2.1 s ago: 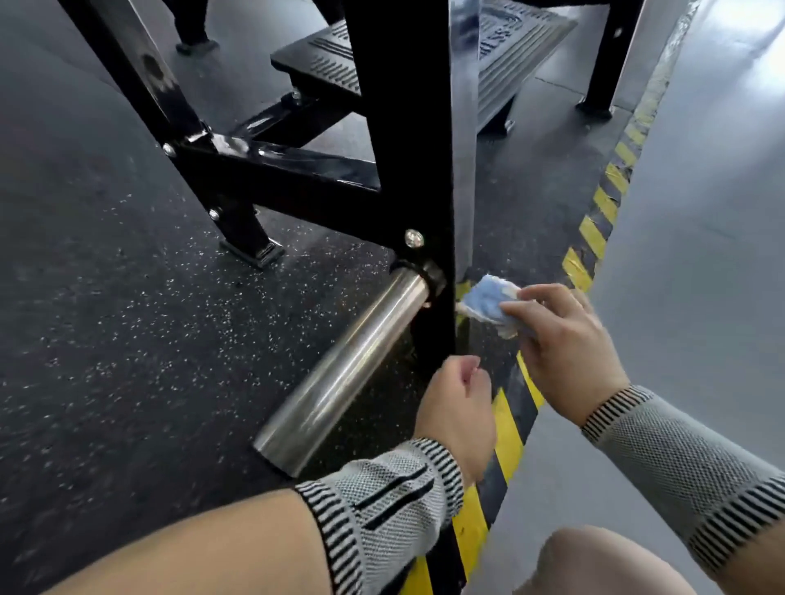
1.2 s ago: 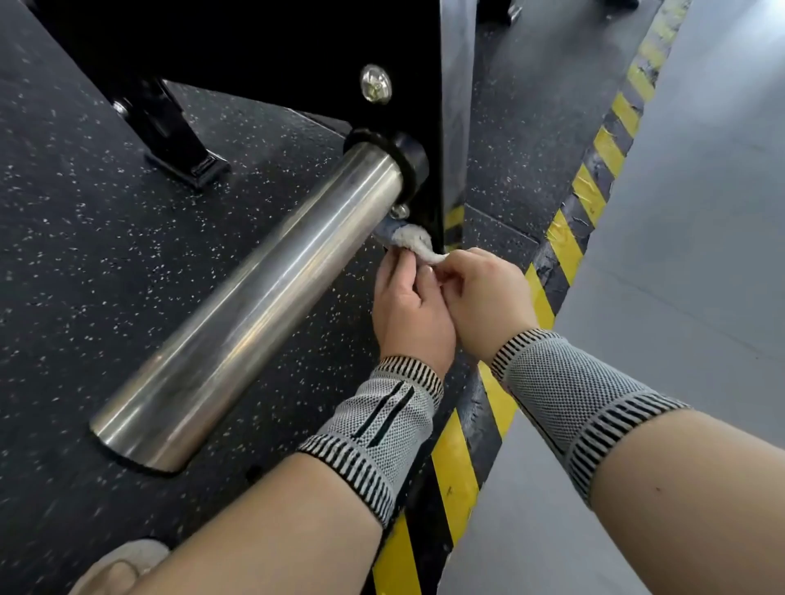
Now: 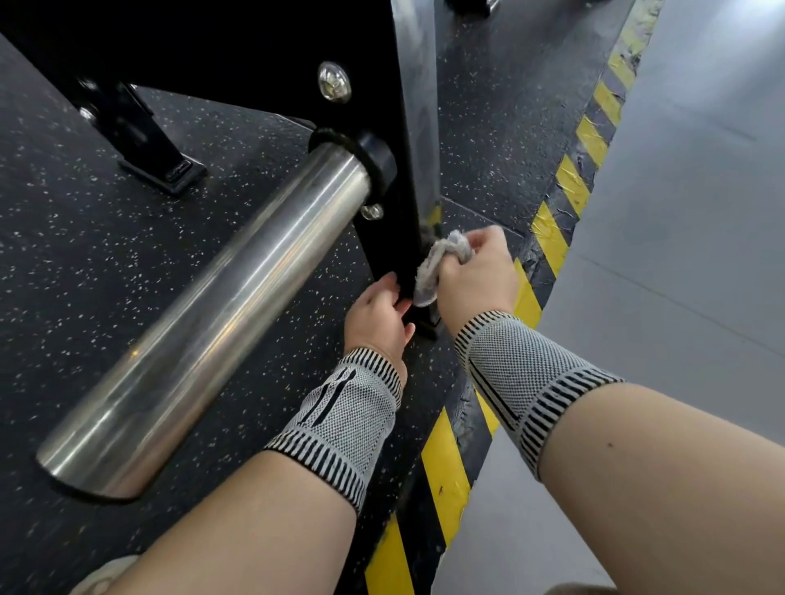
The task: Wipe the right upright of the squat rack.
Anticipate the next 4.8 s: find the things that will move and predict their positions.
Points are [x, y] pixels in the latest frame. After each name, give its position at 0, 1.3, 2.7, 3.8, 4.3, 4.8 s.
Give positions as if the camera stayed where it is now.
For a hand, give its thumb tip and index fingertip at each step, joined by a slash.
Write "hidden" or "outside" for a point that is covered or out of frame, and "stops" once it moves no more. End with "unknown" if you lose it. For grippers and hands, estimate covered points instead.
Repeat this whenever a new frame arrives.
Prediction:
small white and blue cloth: [439, 264] [429, 305] hidden hidden hidden hidden
left hand: [393, 294]/[402, 272] [442, 314]/[432, 308] unknown
right hand: [452, 242]/[461, 242] [490, 302]/[470, 287] unknown

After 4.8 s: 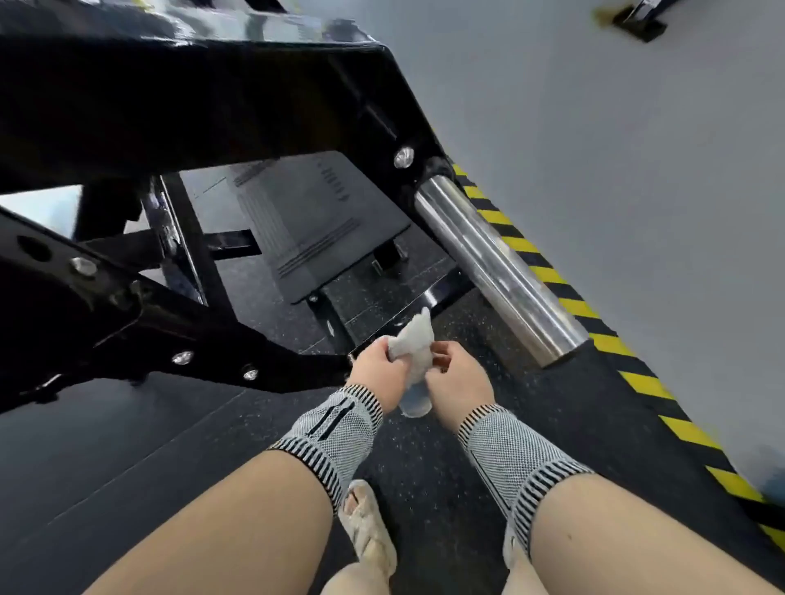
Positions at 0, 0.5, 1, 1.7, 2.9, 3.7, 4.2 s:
small white and blue cloth: [415, 359] [426, 369] [470, 334] [487, 290] [496, 299] [413, 379] [380, 359]
left hand: [405, 353]/[410, 355] [428, 355]/[429, 353] [467, 328]/[464, 333] [481, 290]/[483, 280] [490, 296]/[490, 290] [408, 391]/[412, 367] [359, 394]/[358, 378]
right hand: [431, 371]/[426, 349] [429, 357]/[426, 361] [474, 337]/[476, 333] [499, 316]/[495, 309] [506, 325]/[500, 323] [412, 373]/[412, 375] [384, 371]/[381, 362]

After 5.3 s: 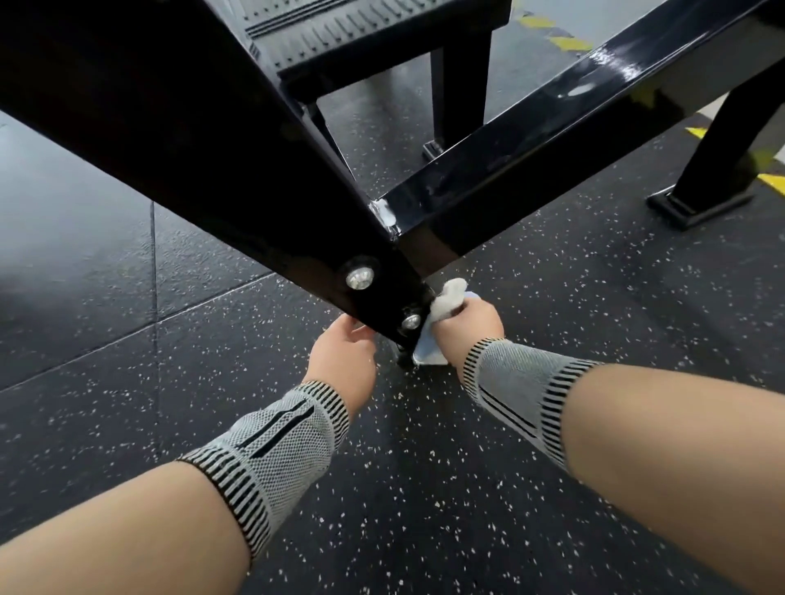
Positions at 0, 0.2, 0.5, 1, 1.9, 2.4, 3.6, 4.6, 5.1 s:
small white and blue cloth: [439, 317] [423, 297] [431, 319] [364, 326] [321, 315] [254, 193] hidden hidden hidden
left hand: [363, 341]/[374, 306] [360, 345]/[371, 306] [358, 345]/[369, 309] [336, 342]/[342, 302] [274, 290]/[298, 278] [183, 197]/[250, 223] unknown
right hand: [440, 319]/[446, 314] [424, 311]/[424, 301] [433, 324]/[435, 319] [365, 333]/[365, 357] [329, 309]/[329, 297] [276, 280]/[221, 214] unknown

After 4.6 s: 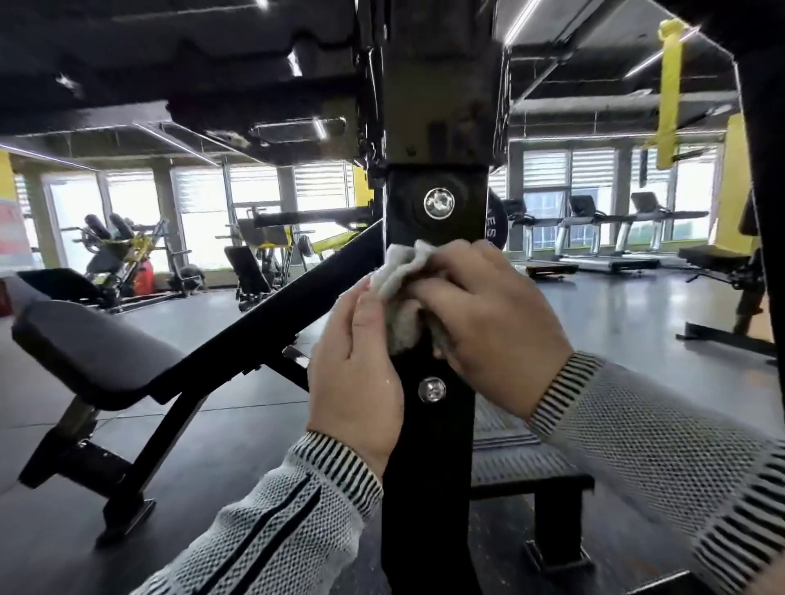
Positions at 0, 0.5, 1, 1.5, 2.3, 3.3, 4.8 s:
small white and blue cloth: [400, 292] [447, 196] [500, 231] [489, 206] [495, 381] outside outside
left hand: [368, 284]/[402, 275] [398, 221]/[396, 175] [438, 320]/[441, 253] [446, 337]/[446, 260] [446, 441]/[459, 365] outside outside
right hand: [426, 298]/[417, 290] [484, 202]/[463, 181] [480, 251]/[459, 253] [490, 222]/[485, 221] [508, 351]/[471, 383] outside outside

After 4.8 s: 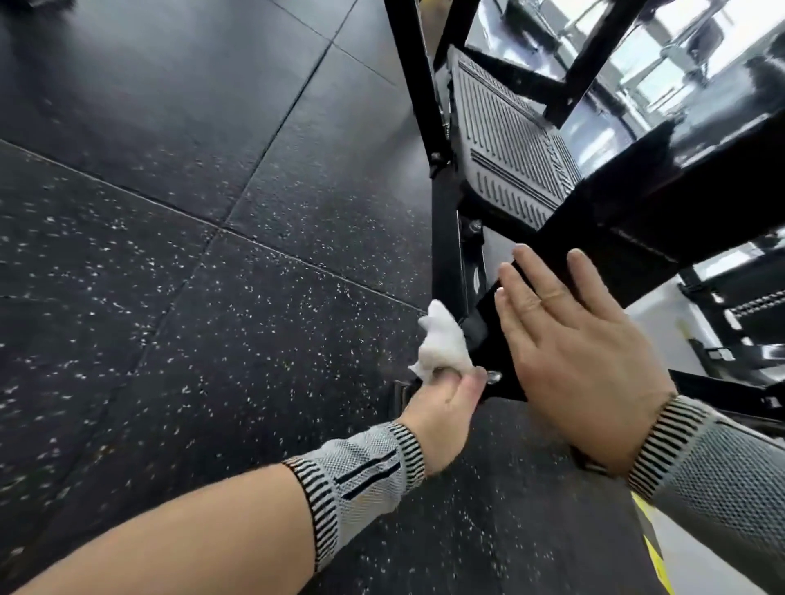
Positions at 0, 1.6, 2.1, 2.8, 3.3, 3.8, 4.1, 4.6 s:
small white and blue cloth: [442, 343] [754, 57] outside hidden hidden hidden hidden outside
left hand: [463, 367]/[456, 364] outside/[733, 94] outside outside outside outside outside unknown
right hand: [520, 331]/[525, 287] outside outside unknown

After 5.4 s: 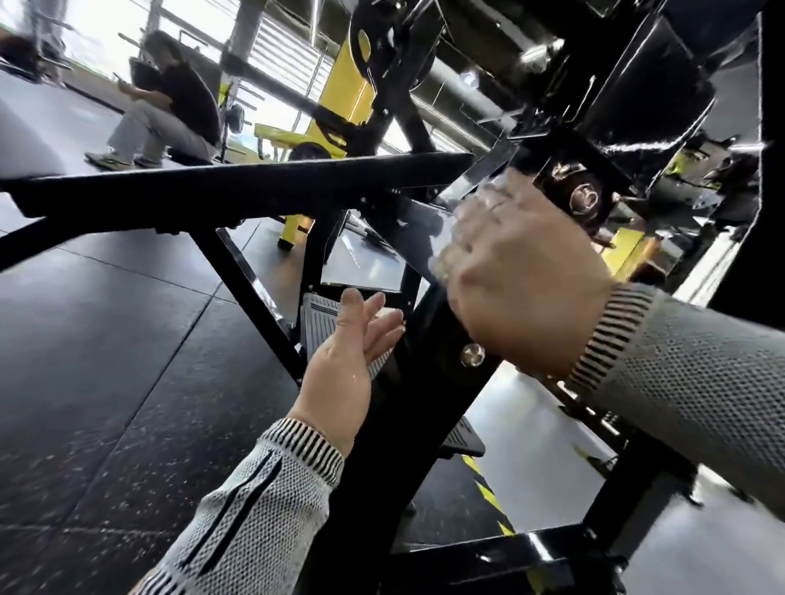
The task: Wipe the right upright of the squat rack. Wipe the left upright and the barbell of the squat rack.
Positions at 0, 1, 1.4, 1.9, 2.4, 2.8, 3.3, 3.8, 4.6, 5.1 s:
small white and blue cloth: [456, 233] [399, 332] [421, 382] [457, 557] outside outside hidden hidden hidden hidden
left hand: [350, 286]/[388, 290] [364, 297]/[415, 304] [380, 315]/[417, 332] [473, 517]/[477, 540] outside outside unknown
right hand: [445, 256]/[458, 242] [408, 364]/[418, 350] [433, 414]/[406, 391] [454, 580]/[436, 561] outside outside unknown

